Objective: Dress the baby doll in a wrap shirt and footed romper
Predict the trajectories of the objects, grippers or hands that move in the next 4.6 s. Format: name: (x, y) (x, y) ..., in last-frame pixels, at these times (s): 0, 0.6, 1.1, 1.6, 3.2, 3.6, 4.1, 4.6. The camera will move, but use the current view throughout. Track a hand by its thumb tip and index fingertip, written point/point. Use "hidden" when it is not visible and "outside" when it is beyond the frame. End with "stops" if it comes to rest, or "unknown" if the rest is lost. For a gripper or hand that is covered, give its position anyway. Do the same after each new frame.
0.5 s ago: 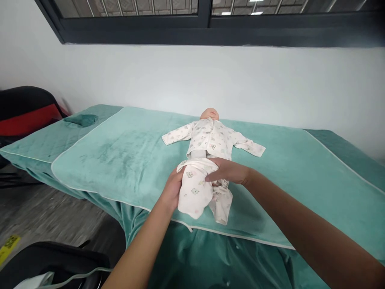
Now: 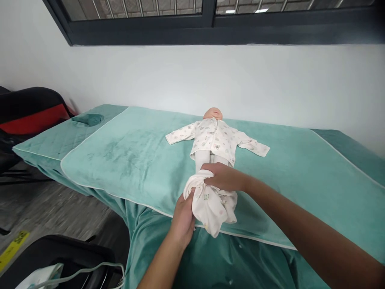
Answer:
white patterned baby pants: (212, 202) (216, 208) (212, 193) (210, 180) (210, 178) (211, 182) (209, 184) (208, 187)
left hand: (198, 187)/(201, 183) (204, 197)/(207, 192) (195, 175)/(197, 176) (194, 155)/(194, 160) (178, 141)/(179, 144) (194, 161)/(196, 158) (193, 166)/(195, 162) (192, 169)/(193, 167)
right hand: (207, 180)/(205, 181) (212, 187)/(213, 188) (207, 175)/(207, 174) (205, 162)/(206, 161) (261, 157)/(265, 157) (222, 167)/(221, 166) (221, 176)/(222, 183) (216, 188)/(217, 186)

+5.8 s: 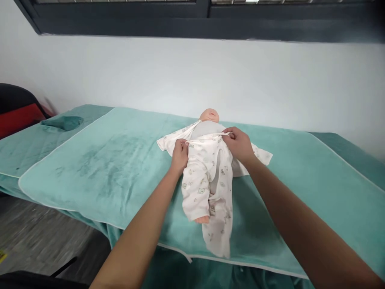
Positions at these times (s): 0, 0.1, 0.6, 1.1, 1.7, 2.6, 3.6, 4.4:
white patterned baby pants: (208, 185) (208, 191) (209, 193) (209, 195) (208, 194) (208, 192) (206, 183) (208, 179)
left hand: (188, 144)/(187, 145) (192, 146)/(190, 148) (194, 148)/(191, 147) (197, 150)/(193, 148) (195, 149)/(189, 151) (190, 139)/(187, 142) (193, 133)/(190, 134) (192, 142)/(192, 142)
right hand: (223, 139)/(222, 137) (222, 140)/(225, 140) (226, 151)/(225, 149) (225, 148)/(227, 150) (226, 145)/(227, 150) (228, 143)/(231, 144) (219, 132)/(221, 134) (225, 138)/(225, 138)

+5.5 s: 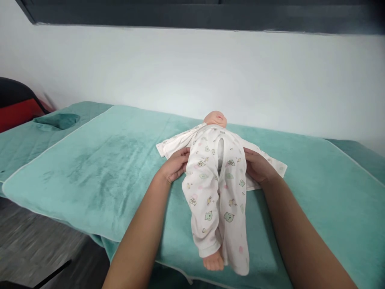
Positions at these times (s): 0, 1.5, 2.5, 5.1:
right hand: (236, 154)/(232, 151) (234, 154)/(231, 152) (237, 157)/(235, 157) (230, 163)/(225, 158)

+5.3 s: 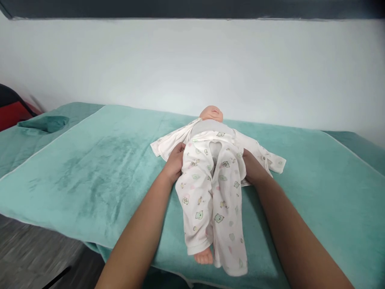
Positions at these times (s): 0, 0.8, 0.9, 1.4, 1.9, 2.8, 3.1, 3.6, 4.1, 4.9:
white patterned baby pants: (212, 193) (211, 200) (211, 200) (210, 202) (210, 189) (209, 185) (209, 185) (210, 182) stops
right hand: (225, 157)/(221, 148) (235, 146)/(234, 146) (233, 146)/(232, 145) (229, 147)/(231, 148) (223, 130)/(226, 133) (223, 127)/(225, 132) (225, 130)/(223, 130) (225, 131)/(222, 131) (225, 130)/(224, 127) (232, 145)/(232, 149)

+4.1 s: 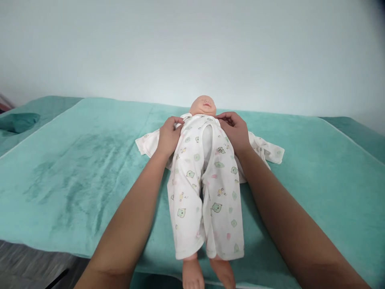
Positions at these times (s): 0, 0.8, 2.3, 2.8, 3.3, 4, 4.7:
white patterned baby pants: (204, 180) (204, 179) (211, 177) (204, 176) (206, 177) (206, 177) (203, 172)
left hand: (181, 126)/(183, 125) (184, 147)/(184, 146) (195, 142)/(192, 137) (189, 139)/(189, 140) (189, 137)/(191, 136) (190, 132)/(190, 132) unknown
right hand: (219, 122)/(217, 119) (226, 138)/(227, 143) (217, 145)/(212, 141) (218, 144)/(217, 147) (219, 145)/(215, 145) (217, 144)/(220, 149) (220, 145)/(217, 146)

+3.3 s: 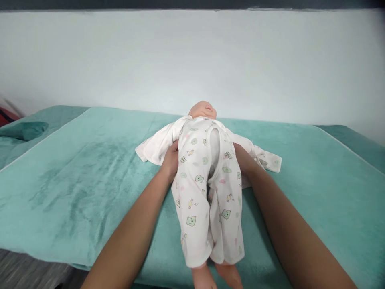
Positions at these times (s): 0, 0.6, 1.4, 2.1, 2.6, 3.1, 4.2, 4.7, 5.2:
white patterned baby pants: (208, 185) (208, 185) (205, 179) (207, 188) (208, 194) (210, 217) (224, 237) (204, 192) (205, 190)
baby doll: (206, 153) (206, 153) (205, 153) (206, 165) stops
right hand: (220, 153)/(216, 153) (218, 152)/(221, 157) (221, 153)/(218, 154) (248, 228)/(246, 228) (211, 261)/(202, 267) outside outside (224, 188)/(219, 189) (217, 181)/(210, 176)

